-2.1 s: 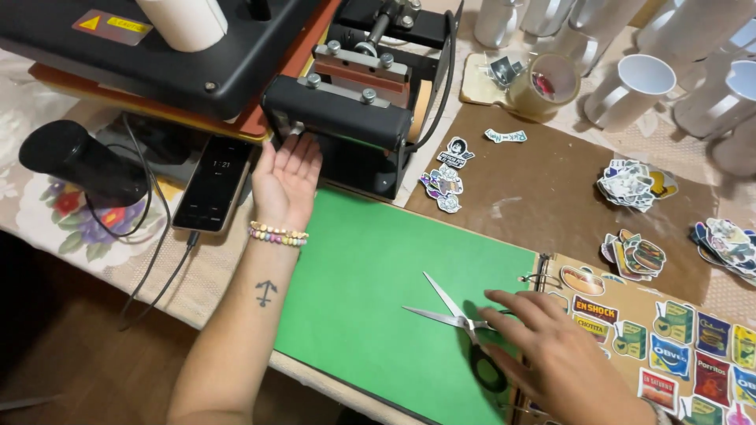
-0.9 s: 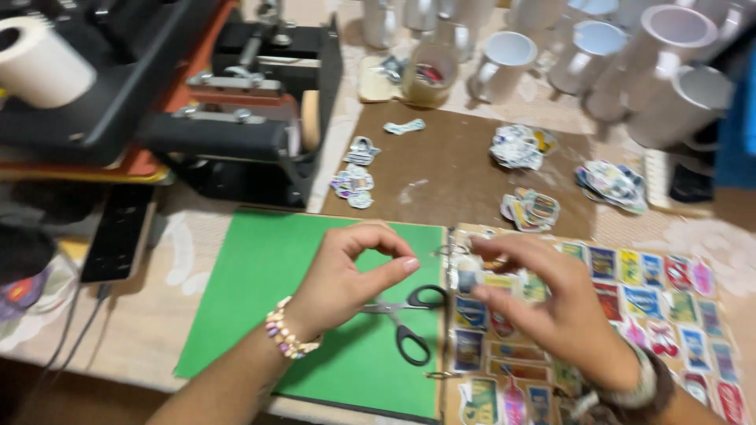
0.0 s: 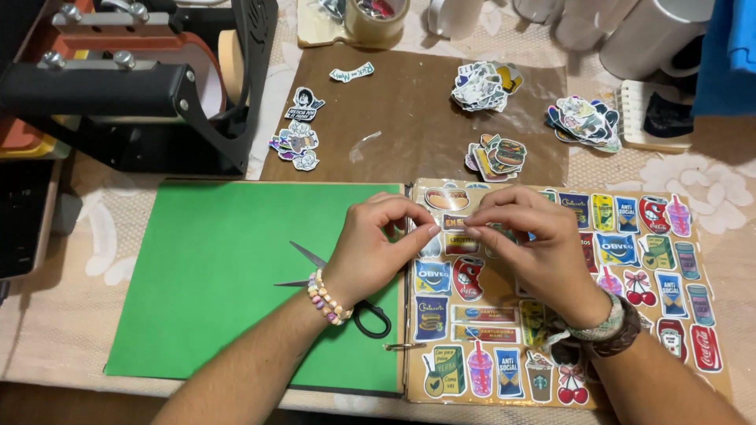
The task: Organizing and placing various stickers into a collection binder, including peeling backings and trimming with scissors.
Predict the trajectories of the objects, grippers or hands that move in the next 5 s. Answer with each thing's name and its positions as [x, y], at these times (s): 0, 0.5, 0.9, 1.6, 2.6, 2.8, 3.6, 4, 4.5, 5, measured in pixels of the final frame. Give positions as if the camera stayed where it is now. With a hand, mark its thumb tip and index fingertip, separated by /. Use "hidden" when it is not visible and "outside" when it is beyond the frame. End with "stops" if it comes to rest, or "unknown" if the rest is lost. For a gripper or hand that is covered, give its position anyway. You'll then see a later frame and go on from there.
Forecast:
small piece of clear tape: [451, 229] [463, 217] [461, 226] [453, 230] [449, 232] [440, 229] [452, 233] [452, 230] [456, 221] [455, 238]
left hand: [434, 227]/[435, 223] [428, 216]/[423, 202] [432, 233]/[440, 236] [430, 225]/[431, 235] [433, 235]/[431, 195] [431, 231]/[430, 198] [431, 232]/[442, 219] [425, 228]/[438, 213] [408, 201]/[427, 200] [444, 239]/[446, 226]
right hand: [463, 230]/[461, 222] [484, 212]/[484, 206] [484, 228]/[475, 228] [467, 235]/[465, 229] [462, 234]/[463, 224] [453, 245]/[459, 226] [466, 231]/[457, 229] [473, 237]/[460, 232] [485, 227]/[480, 230] [467, 241]/[462, 237]

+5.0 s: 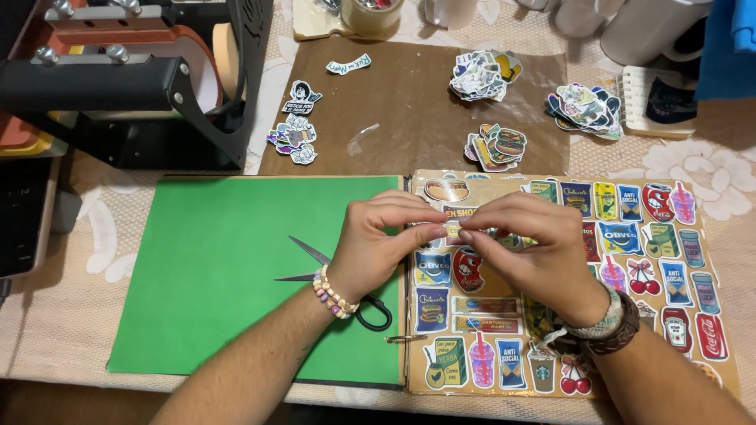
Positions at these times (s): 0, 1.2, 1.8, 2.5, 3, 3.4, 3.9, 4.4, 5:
black-handled scissors: [341, 275] [341, 275] [341, 275] [341, 275] [370, 275] [402, 274] [483, 274] [481, 269] [484, 261]
small piece of clear tape: [454, 228] [450, 232] [448, 221] [406, 233] [348, 237] [364, 234] [465, 189] [456, 199] [447, 164]
left hand: [442, 229]/[445, 215] [444, 228]/[448, 237] [444, 226]/[429, 179] [403, 252]/[400, 214] [336, 246]/[334, 233] [358, 244]/[355, 230] [458, 212]/[458, 199] [453, 218]/[446, 197] [441, 189]/[449, 151]
right hand: [466, 230]/[461, 227] [472, 241]/[459, 240] [459, 231]/[451, 226] [406, 305]/[392, 268] [386, 281]/[379, 288] [380, 325]/[381, 274] [450, 349]/[460, 309] [437, 327]/[471, 313] [505, 296]/[493, 259]

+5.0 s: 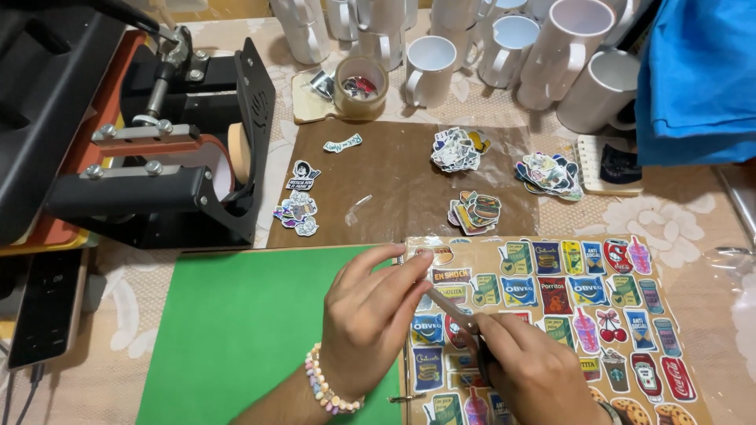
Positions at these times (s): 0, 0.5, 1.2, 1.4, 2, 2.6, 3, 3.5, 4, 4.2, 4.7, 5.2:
black-handled scissors: [469, 325] [598, 258] [620, 251] stops
hot dog sticker: hidden hidden hidden hidden hidden [448, 323] [447, 321] [449, 324] [452, 292] [466, 284] [476, 257] [473, 257]
small piece of clear tape: [426, 262] [388, 247] [356, 244] [357, 244] hidden hidden hidden hidden [368, 200] [393, 197] [411, 200] hidden
left hand: [424, 280]/[427, 255] [388, 280]/[380, 246] [356, 267]/[351, 242] [356, 269]/[352, 243] [389, 293]/[343, 236] [422, 412]/[426, 398] [434, 402]/[443, 386] [433, 326]/[355, 275] [429, 296]/[360, 199] [443, 286]/[386, 197] [432, 259]/[404, 196] [450, 282]/[444, 225]
right hand: [492, 352]/[478, 319] [609, 302]/[610, 246] [448, 204]/[460, 191] [459, 202]/[467, 194] [479, 231]/[484, 204] [484, 377]/[465, 358] [492, 384]/[465, 360] [489, 359]/[474, 344] [473, 316]/[480, 286] [479, 307]/[485, 278] [494, 266]/[490, 245] [489, 267]/[485, 246]

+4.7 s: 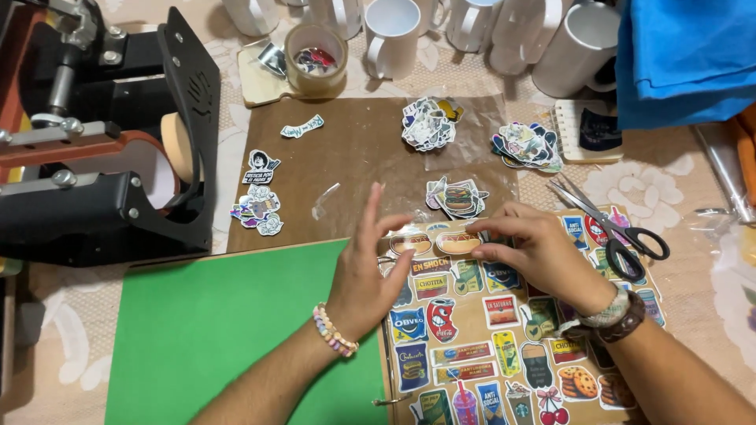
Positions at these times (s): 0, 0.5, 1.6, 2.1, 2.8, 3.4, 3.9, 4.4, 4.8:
left hand: [410, 252]/[373, 186] [431, 273]/[420, 214] [458, 322]/[463, 242] [476, 317]/[468, 223] [456, 307]/[444, 212] [461, 310]/[471, 243] [460, 314]/[468, 239] [459, 320]/[452, 222] [462, 323]/[463, 223]
right hand: [476, 252]/[471, 229] [471, 251]/[466, 230] [515, 231]/[505, 201] [523, 275]/[516, 241] [504, 219]/[500, 206] [499, 270]/[482, 225] [494, 264]/[478, 229] [473, 290]/[471, 259] [470, 284]/[472, 264]

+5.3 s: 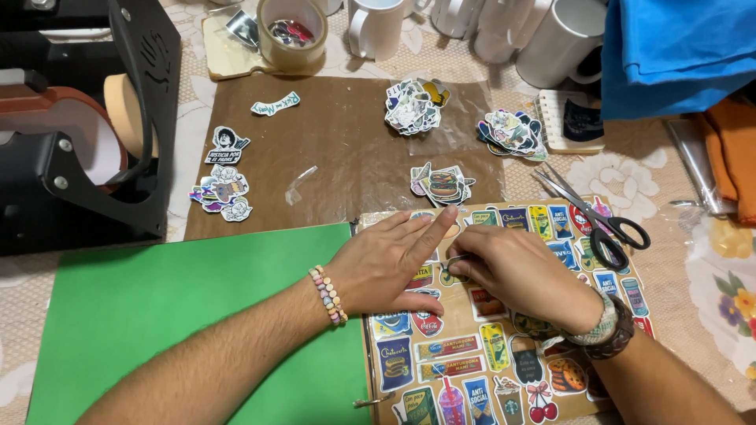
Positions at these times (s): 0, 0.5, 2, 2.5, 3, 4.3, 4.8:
left hand: [447, 315]/[453, 208] [448, 316]/[454, 208] [447, 316]/[461, 216] [447, 316]/[466, 224] [448, 310]/[477, 242] [473, 355]/[495, 235] [473, 351]/[489, 233]
right hand: [456, 267]/[454, 260] [462, 270]/[459, 262] [459, 252]/[447, 230] [461, 254]/[457, 217] [465, 249]/[462, 216] [497, 321]/[496, 283] [490, 309]/[494, 293]

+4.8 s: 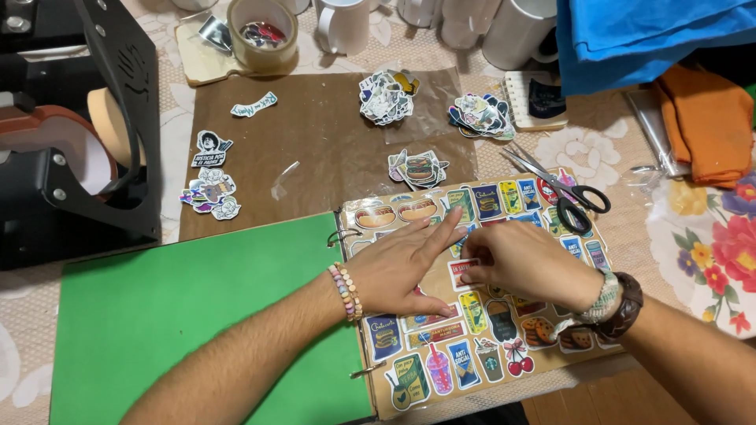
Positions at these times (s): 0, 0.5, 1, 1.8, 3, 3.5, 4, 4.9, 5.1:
left hand: [452, 317]/[459, 209] [450, 316]/[456, 209] [450, 317]/[456, 208] [450, 317]/[456, 208] [445, 277]/[467, 229] [398, 289]/[418, 245] [382, 342]/[415, 296] [415, 314]/[414, 291] [402, 293]/[402, 281]
right hand: [465, 279]/[469, 264] [471, 273]/[467, 268] [472, 275]/[469, 273] [470, 274]/[474, 280] [479, 228]/[479, 213] [522, 222]/[524, 194] [436, 306]/[424, 294] [440, 308]/[439, 294] [485, 268]/[497, 194]

